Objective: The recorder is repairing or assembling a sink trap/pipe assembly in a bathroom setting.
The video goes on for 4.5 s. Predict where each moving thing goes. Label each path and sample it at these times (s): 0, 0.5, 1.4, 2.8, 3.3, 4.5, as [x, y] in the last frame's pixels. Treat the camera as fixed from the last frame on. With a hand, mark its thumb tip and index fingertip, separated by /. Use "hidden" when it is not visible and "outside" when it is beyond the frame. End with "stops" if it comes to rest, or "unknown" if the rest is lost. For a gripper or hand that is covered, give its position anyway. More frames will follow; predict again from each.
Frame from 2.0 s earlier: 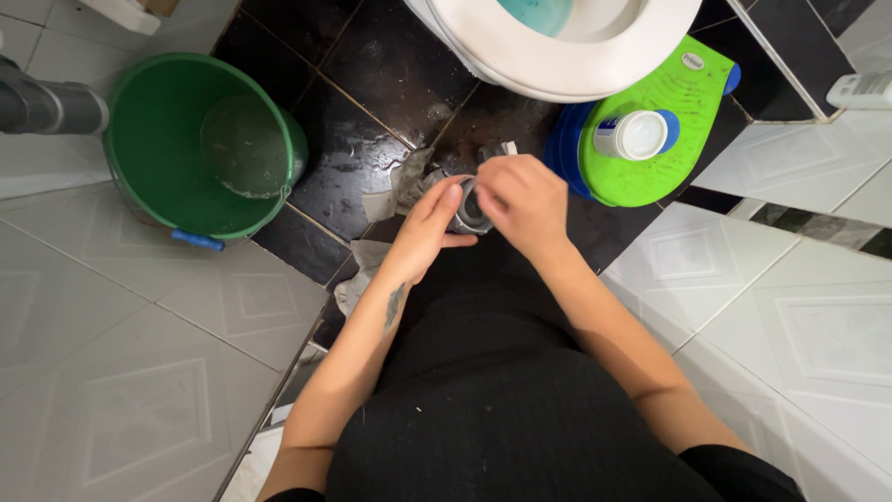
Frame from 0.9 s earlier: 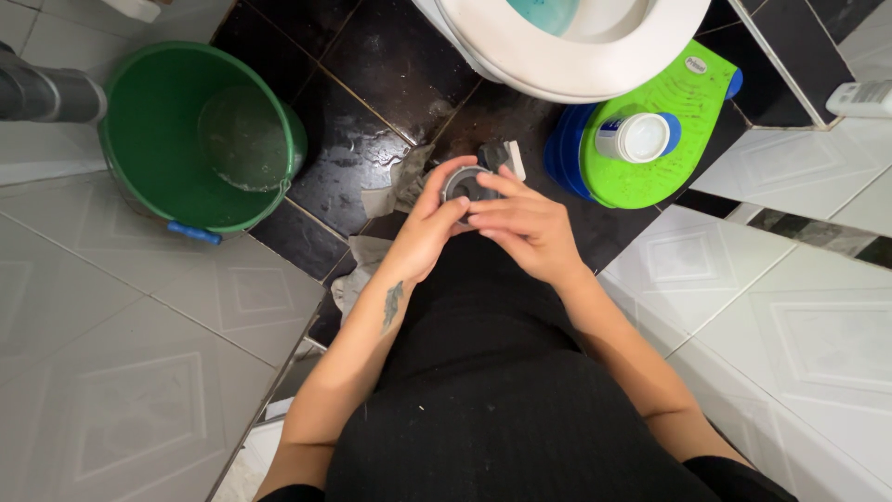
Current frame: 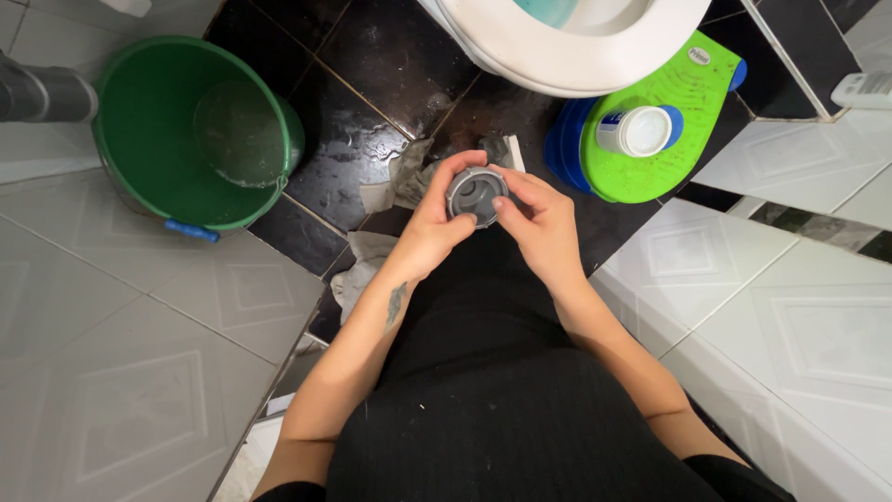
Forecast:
grey plastic sink trap cup: [477, 197] [474, 193] [485, 197] [511, 176] [499, 179] [197, 172]
left hand: [469, 220]/[481, 158] [465, 193]/[475, 157] [466, 206]/[485, 152] [493, 167]/[507, 147] [469, 174]/[492, 139] [156, 194]/[180, 154]
right hand: [495, 205]/[491, 170] [490, 215]/[491, 160] [518, 216]/[516, 164] [608, 122]/[620, 116] [566, 214]/[528, 190] [284, 79]/[248, 119]

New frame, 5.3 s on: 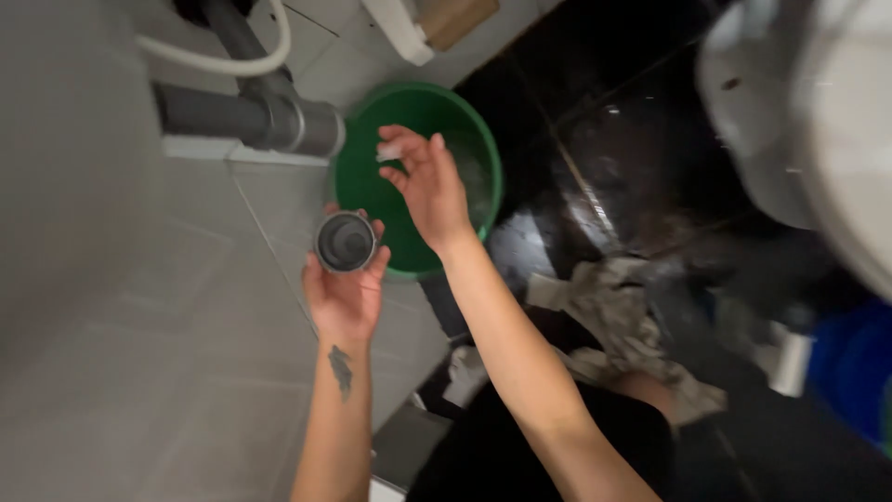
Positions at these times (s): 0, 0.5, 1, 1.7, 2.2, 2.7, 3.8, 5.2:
grey plastic sink trap cup: [344, 241] [361, 227] [351, 231] [346, 237] [344, 236] [341, 234] [338, 231] [317, 240]
left hand: [308, 257]/[336, 210] [329, 233]/[352, 196] [321, 238]/[341, 200] [318, 242]/[338, 203] [315, 244]/[335, 204] [313, 243]/[335, 201] [311, 240]/[329, 200] [295, 251]/[308, 212]
right hand: [440, 139]/[396, 152] [391, 129]/[355, 124] [399, 135]/[360, 116] [419, 158]/[381, 118] [431, 116]/[376, 89] [421, 103]/[351, 96] [452, 129]/[362, 138] [347, 206]/[396, 142]

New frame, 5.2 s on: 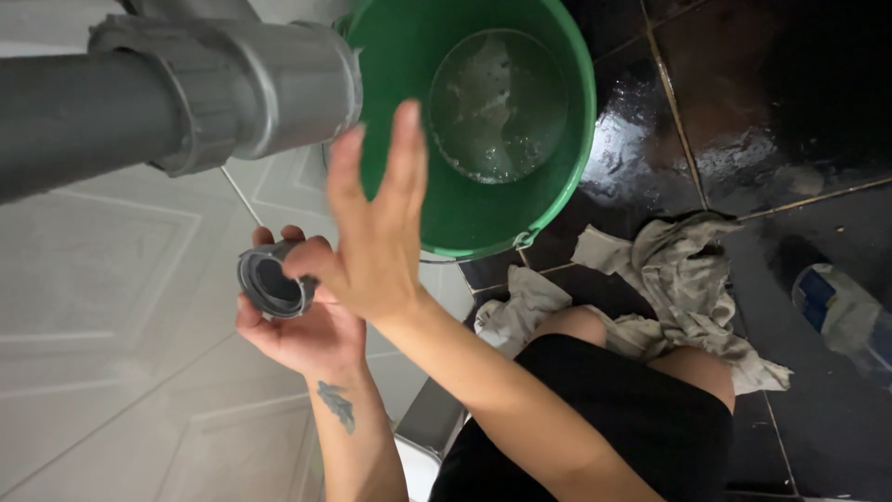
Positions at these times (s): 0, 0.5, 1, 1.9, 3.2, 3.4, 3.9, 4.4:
grey plastic sink trap cup: [275, 279] [282, 286] [274, 293] [272, 289] [273, 297] [257, 298] [258, 298] [240, 301]
left hand: [242, 303]/[259, 239] [245, 309]/[266, 247] [241, 312]/[257, 248] [236, 312]/[255, 253] [239, 320]/[258, 260] [217, 322]/[242, 262] [217, 326]/[239, 264] [208, 324]/[223, 261]
right hand: [286, 258]/[355, 142] [424, 189]/[327, 77] [265, 273]/[325, 162] [540, 177]/[326, 176] [383, 75]/[247, 96] [391, 96]/[251, 142] [455, 195]/[347, 182] [272, 230]/[288, 152]

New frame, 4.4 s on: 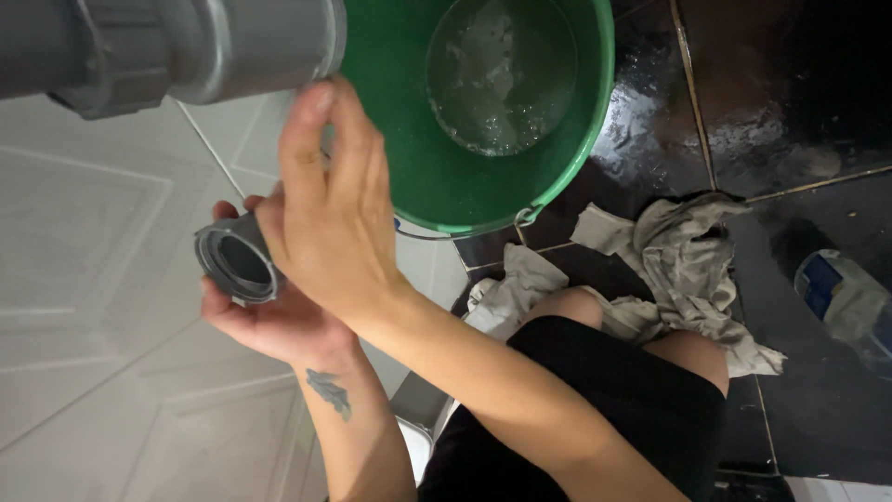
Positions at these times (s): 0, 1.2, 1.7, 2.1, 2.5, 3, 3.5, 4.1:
grey plastic sink trap cup: [240, 258] [239, 271] [277, 268] [619, 395] outside hidden hidden hidden
left hand: [204, 281]/[221, 212] [200, 300]/[221, 239] [229, 298]/[263, 236] [595, 427]/[587, 321] outside unknown
right hand: [281, 182]/[317, 89] [443, 175]/[397, 104] [408, 191]/[397, 80] [685, 427]/[721, 462] outside unknown

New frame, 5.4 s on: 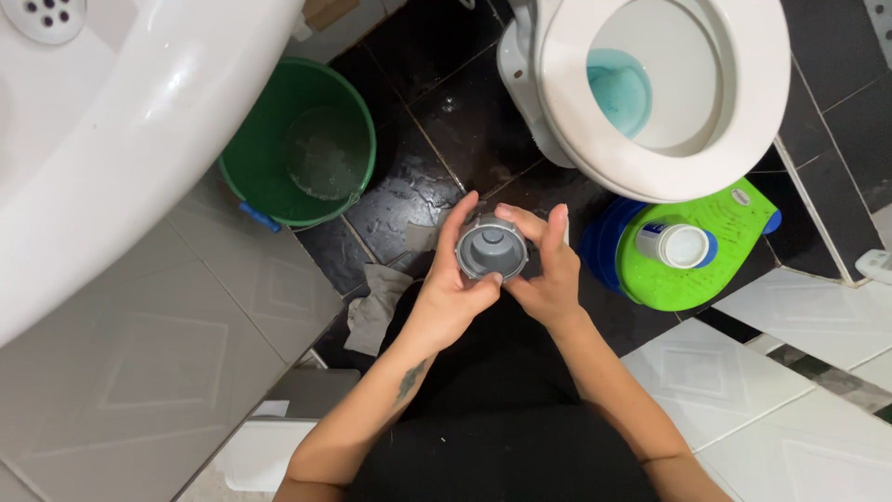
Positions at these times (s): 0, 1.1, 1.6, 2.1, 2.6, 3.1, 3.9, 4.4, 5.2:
grey plastic sink trap cup: [492, 250] [488, 255] [490, 267] [488, 272] [496, 264] [464, 268] [480, 363] [476, 419] [516, 411]
grey rubber gasket ring: hidden hidden hidden hidden [497, 263] [531, 244] [544, 297] [540, 364] [559, 322]
left hand: [497, 282]/[472, 197] [485, 274]/[484, 218] [486, 287]/[496, 236] [485, 288]/[499, 245] [477, 263]/[487, 236] [458, 237]/[480, 238] [512, 313]/[519, 337] [513, 371]/[509, 396] [545, 361]/[563, 370]
right hand: [488, 260]/[563, 203] [518, 280]/[531, 276] [516, 288]/[522, 274] [516, 298]/[522, 293] [522, 288]/[523, 283] [531, 259]/[537, 256] [586, 286]/[572, 307] [567, 353]/[562, 374] [602, 309]/[582, 327]

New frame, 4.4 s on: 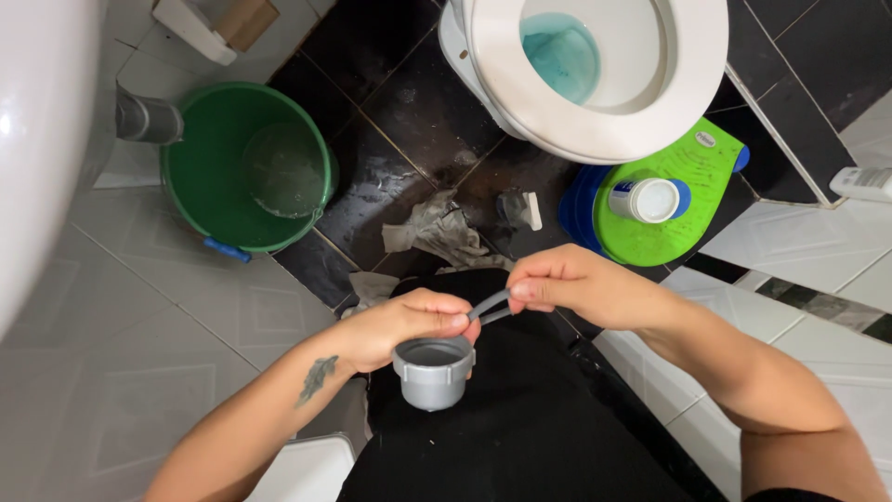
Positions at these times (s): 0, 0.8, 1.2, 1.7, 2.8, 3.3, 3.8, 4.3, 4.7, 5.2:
grey plastic sink trap cup: [433, 371] [462, 353] [468, 361] hidden [594, 264] [594, 264] [594, 264] [574, 258] [550, 253] [561, 222]
grey rubber gasket ring: [492, 307] [497, 258] [503, 277] [506, 220] [509, 216] [544, 223] [576, 209] [557, 206] [578, 204] [599, 191]
left hand: [464, 318]/[466, 344] [483, 298]/[506, 305] [496, 301]/[494, 328] [452, 229]/[482, 213] [485, 222]/[492, 222] [527, 232]/[533, 231] [561, 207]/[565, 210] [547, 204]/[549, 203] [570, 197]/[564, 190] [587, 186]/[587, 178]
right hand: [517, 291]/[517, 313] [540, 238]/[526, 261] [523, 255]/[516, 273] [542, 214]/[526, 226] [525, 238]/[521, 230] [555, 242]/[553, 241] [595, 244]/[617, 244] [592, 225]/[608, 226] [569, 254]/[573, 223] [571, 233]/[587, 189]

